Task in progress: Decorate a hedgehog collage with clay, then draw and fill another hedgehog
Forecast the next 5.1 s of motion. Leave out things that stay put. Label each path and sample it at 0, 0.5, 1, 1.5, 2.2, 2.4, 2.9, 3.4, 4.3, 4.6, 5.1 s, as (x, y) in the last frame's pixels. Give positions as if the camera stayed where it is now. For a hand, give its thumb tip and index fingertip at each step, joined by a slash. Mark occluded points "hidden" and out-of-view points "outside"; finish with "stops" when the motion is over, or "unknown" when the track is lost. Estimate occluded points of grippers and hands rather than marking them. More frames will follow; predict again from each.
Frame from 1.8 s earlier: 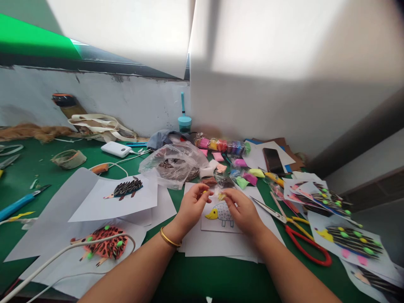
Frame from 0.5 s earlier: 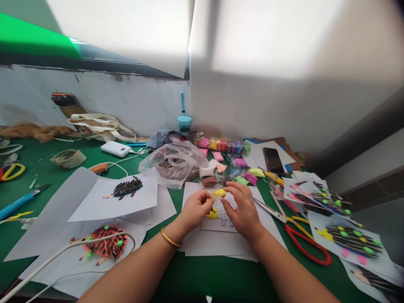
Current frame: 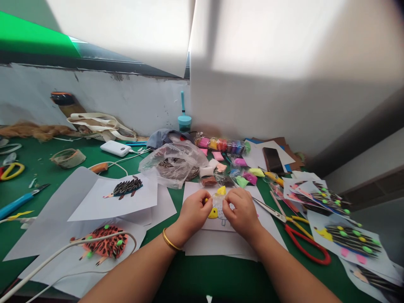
yellow clay in clear wrapper: (220, 193) (215, 194) (220, 196) (221, 195) (224, 196) (224, 198) (224, 194) (223, 199) (227, 207) (236, 195) (261, 190)
left hand: (211, 200)/(210, 205) (219, 207)/(219, 205) (217, 204)/(218, 204) (217, 207)/(224, 200) (215, 201)/(218, 194) (217, 203)/(221, 196) (211, 195)/(209, 192) (216, 200)/(216, 201) (219, 203)/(218, 207) (215, 199)/(216, 197) (203, 187)/(205, 186)
right hand: (224, 200)/(226, 208) (221, 201)/(224, 208) (222, 201)/(223, 208) (225, 199)/(224, 206) (222, 201)/(218, 192) (221, 202)/(217, 193) (226, 197)/(221, 188) (220, 203)/(218, 194) (223, 200)/(223, 203) (239, 188)/(232, 186) (264, 183)/(259, 178)

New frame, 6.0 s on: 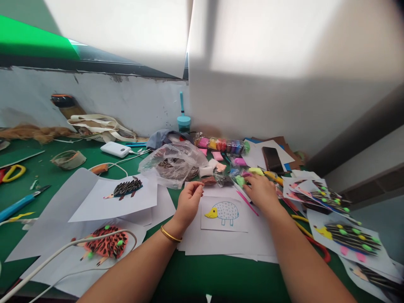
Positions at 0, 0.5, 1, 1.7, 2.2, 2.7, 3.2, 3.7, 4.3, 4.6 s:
brown clay in clear wrapper: (208, 181) (208, 181) (208, 181) (208, 181) (207, 181) (214, 187) (218, 194) (216, 195) stops
left hand: (202, 186)/(203, 185) (203, 187)/(204, 186) (203, 187)/(204, 186) (204, 188)/(204, 186) (200, 185)/(201, 185) (208, 189)/(207, 192) (211, 192)/(209, 198) (207, 194)/(211, 194) (212, 195)/(211, 198) (210, 193)/(209, 196)
right hand: (245, 184)/(245, 181) (252, 180)/(251, 178) (257, 179)/(256, 178) (248, 181)/(245, 181) (211, 185)/(208, 176) (219, 190)/(214, 183) (218, 198)/(214, 190) (216, 197)/(213, 194) stops

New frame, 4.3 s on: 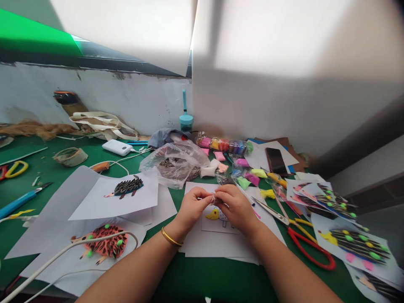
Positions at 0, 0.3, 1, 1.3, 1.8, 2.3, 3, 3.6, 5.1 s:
left hand: (214, 197)/(213, 199) (212, 195)/(211, 197) (213, 194)/(211, 196) (212, 194)/(210, 194) (210, 193)/(209, 192) (209, 192)/(212, 188) (209, 191)/(210, 191) (207, 197)/(216, 187) (216, 200)/(212, 204)

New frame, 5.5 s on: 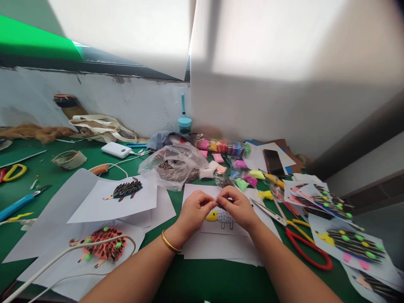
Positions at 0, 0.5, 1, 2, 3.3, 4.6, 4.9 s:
brown clay in clear wrapper: (223, 201) (216, 192) (211, 185) stops
left hand: (216, 202)/(214, 205) (206, 191)/(206, 194) (206, 191)/(205, 192) (213, 196)/(213, 199) (214, 198)/(210, 202) stops
right hand: (217, 198)/(219, 203) (216, 201)/(217, 187) (222, 195)/(218, 183) (222, 198)/(214, 192) stops

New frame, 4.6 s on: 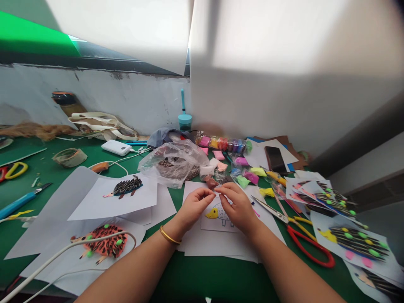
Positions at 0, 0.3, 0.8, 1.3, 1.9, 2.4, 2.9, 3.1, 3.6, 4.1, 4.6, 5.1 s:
right hand: (222, 195)/(214, 191) (222, 195)/(214, 191) (222, 195)/(214, 191) (222, 195)/(214, 191) (222, 195)/(214, 191) (221, 195)/(214, 191) (222, 195)/(214, 191) (222, 195)/(214, 191) (221, 195)/(214, 191) (221, 196)/(213, 191) (217, 200)/(211, 196) (215, 202)/(211, 200)

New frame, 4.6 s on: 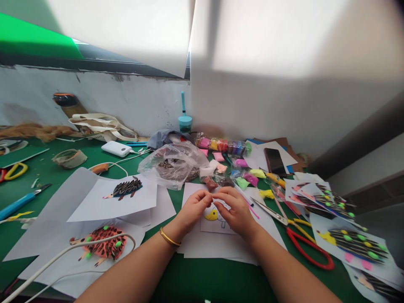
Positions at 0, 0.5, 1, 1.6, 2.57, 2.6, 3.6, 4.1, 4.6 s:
tiny ball of brown clay: (212, 200) (210, 203) (203, 214) (203, 215) hidden hidden (205, 217) stops
left hand: (213, 195)/(212, 202) (210, 193)/(212, 204) (203, 185)/(208, 193) stops
right hand: (217, 202)/(211, 197) (215, 204)/(211, 201) (206, 214)/(203, 214) (208, 215)/(203, 215) (214, 216)/(203, 216) (214, 216)/(203, 215) (238, 195)/(229, 192) (243, 200)/(235, 200) (242, 199)/(235, 198)

